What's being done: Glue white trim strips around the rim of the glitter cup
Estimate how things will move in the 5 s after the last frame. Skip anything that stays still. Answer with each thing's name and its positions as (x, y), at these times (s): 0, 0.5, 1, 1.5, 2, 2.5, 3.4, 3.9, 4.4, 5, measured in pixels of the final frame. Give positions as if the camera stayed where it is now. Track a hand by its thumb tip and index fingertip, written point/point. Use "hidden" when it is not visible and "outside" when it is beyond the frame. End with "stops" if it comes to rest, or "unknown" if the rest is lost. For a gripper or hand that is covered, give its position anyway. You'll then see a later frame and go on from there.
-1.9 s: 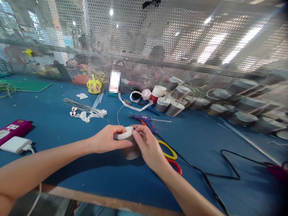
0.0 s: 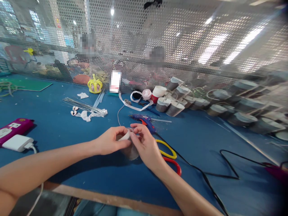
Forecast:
silver glitter cup with white rim: (130, 146) (132, 142) (130, 143) (134, 144) (137, 164) (136, 159) (126, 127) stops
blue hot glue gun: (146, 121) (146, 121) (146, 121) (146, 121) hidden hidden (147, 112) (153, 126) (147, 131) (147, 131)
thin silver trim cord: (118, 114) (118, 113) (117, 114) (119, 114) (140, 128) (114, 119) (115, 110) stops
left hand: (130, 141)/(128, 140) (128, 141)/(128, 141) (130, 140)/(126, 139) (129, 143)/(126, 145) (132, 160)/(127, 159) (133, 151)/(127, 150) (122, 129)/(119, 131) stops
right hand: (132, 133)/(133, 135) (133, 132)/(135, 135) (130, 134)/(132, 135) (137, 130)/(140, 132) (139, 115)/(138, 113) (104, 109)/(101, 109) (149, 122)/(150, 116) (146, 133)/(148, 139) (144, 134)/(142, 136) (144, 135)/(142, 137)

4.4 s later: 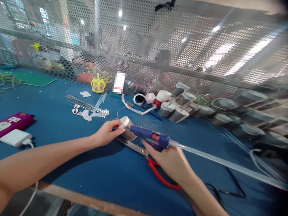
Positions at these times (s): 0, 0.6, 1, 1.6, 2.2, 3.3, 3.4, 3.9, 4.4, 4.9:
blue hot glue gun: (152, 137) (151, 136) (152, 137) (151, 138) (155, 133) (155, 134) (153, 136) (154, 134) (155, 128) (156, 122)
right hand: (147, 140)/(145, 142) (147, 141)/(145, 142) (147, 139)/(145, 142) (148, 140)/(146, 142) (151, 138)/(150, 142) (152, 139)/(148, 140) (150, 140)/(148, 143) (149, 139)/(149, 144) (148, 134)/(150, 142) (152, 124)/(154, 131)

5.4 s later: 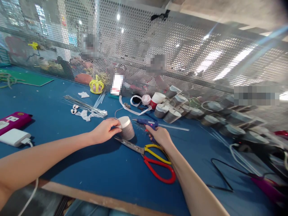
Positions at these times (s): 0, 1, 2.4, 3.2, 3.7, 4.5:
silver glitter cup with white rim: (126, 128) (128, 133) (134, 144) (135, 142) (129, 143) (130, 144)
thin silver trim cord: (116, 112) (119, 114) (125, 116) stops
left hand: (121, 129)/(120, 131) (124, 132)/(124, 133) (128, 139)/(126, 141) (127, 142)/(127, 140) (127, 129)/(125, 132) (128, 143)/(126, 144)
right hand: (146, 126)/(150, 135) (132, 121)/(131, 124) (140, 126)/(139, 134) (142, 126)/(140, 133) (136, 131)/(135, 131) (134, 132)/(134, 137)

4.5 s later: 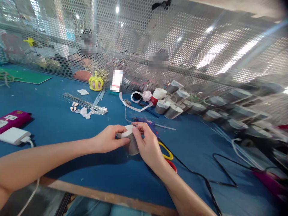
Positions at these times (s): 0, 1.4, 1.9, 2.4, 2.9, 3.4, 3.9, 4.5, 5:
silver glitter cup with white rim: (131, 141) (133, 143) (134, 140) (133, 136) (131, 132) (131, 134) (130, 132) (129, 128) (127, 127)
blue hot glue gun: (149, 124) (149, 124) (149, 124) (149, 124) (149, 124) (149, 124) (149, 121) (158, 127) (150, 133)
white ribbon strip: (135, 109) (135, 109) (135, 109) (121, 112) (136, 84) (124, 99) (129, 105) stops
thin silver trim cord: (126, 113) (123, 111) (106, 118) (115, 115) stops
left hand: (129, 140)/(127, 141) (128, 138)/(126, 142) (128, 137)/(127, 140) (128, 133)/(127, 136) (126, 129)/(125, 131) (126, 132)/(126, 134) (125, 132)/(124, 135) (124, 128)/(123, 132) (123, 127)/(123, 130)
right hand: (135, 128)/(135, 133) (121, 114)/(121, 117) (108, 103)/(105, 104) (126, 113)/(126, 110) (144, 81)/(147, 79) (143, 109)/(145, 112) (152, 128)/(153, 125) (146, 136)/(148, 141) (147, 137)/(144, 138)

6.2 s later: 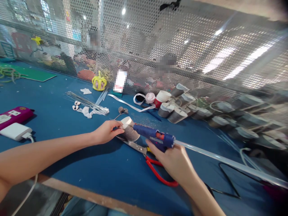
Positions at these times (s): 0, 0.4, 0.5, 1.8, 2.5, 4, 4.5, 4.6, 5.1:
silver glitter cup with white rim: (130, 130) (130, 130) (130, 130) (130, 129) (130, 129) (130, 136) (136, 141) (137, 142) (139, 146)
blue hot glue gun: (156, 136) (157, 136) (157, 136) (156, 136) (155, 130) hidden (145, 125) stops
thin silver trim cord: (118, 116) (118, 116) (118, 116) (118, 116) (118, 116) (118, 117) (126, 118) stops
left hand: (124, 130)/(124, 131) (123, 130)/(123, 131) (123, 131)/(123, 132) (123, 130)/(123, 132) (123, 130)/(123, 131) (127, 133)/(127, 136) (130, 138)/(129, 140) (130, 139)/(128, 142) (130, 142)/(130, 145)
right hand: (151, 140)/(149, 144) (152, 140)/(150, 144) (152, 140)/(150, 144) (151, 141)/(149, 144) (148, 134)/(150, 140) (126, 124)/(125, 127) (151, 123)/(148, 123) (150, 123)/(147, 124) (147, 126)/(144, 129)

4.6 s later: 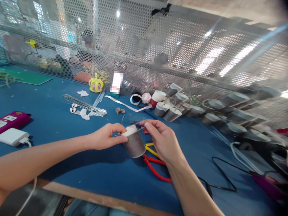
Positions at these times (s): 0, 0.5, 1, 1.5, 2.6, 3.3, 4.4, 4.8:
silver glitter cup with white rim: (134, 142) (136, 145) (137, 145) (132, 144) (130, 143) (131, 144) (133, 139) (129, 132)
thin silver trim cord: (123, 119) (123, 119) (124, 119) (124, 120) (123, 119) (122, 120) (106, 119) (106, 119)
left hand: (127, 139)/(126, 141) (128, 142)/(128, 144) (127, 142)/(128, 145) (130, 145)/(128, 140) (129, 142)/(127, 142) (126, 141)/(126, 144) (126, 138)/(126, 141) (123, 133)/(122, 135)
right hand: (146, 123)/(143, 123) (143, 126)/(140, 128) (140, 126)/(139, 131) (138, 131)/(137, 131) (136, 130)/(137, 134) (137, 124)/(137, 125) (148, 130)/(151, 134) (150, 128)/(151, 127)

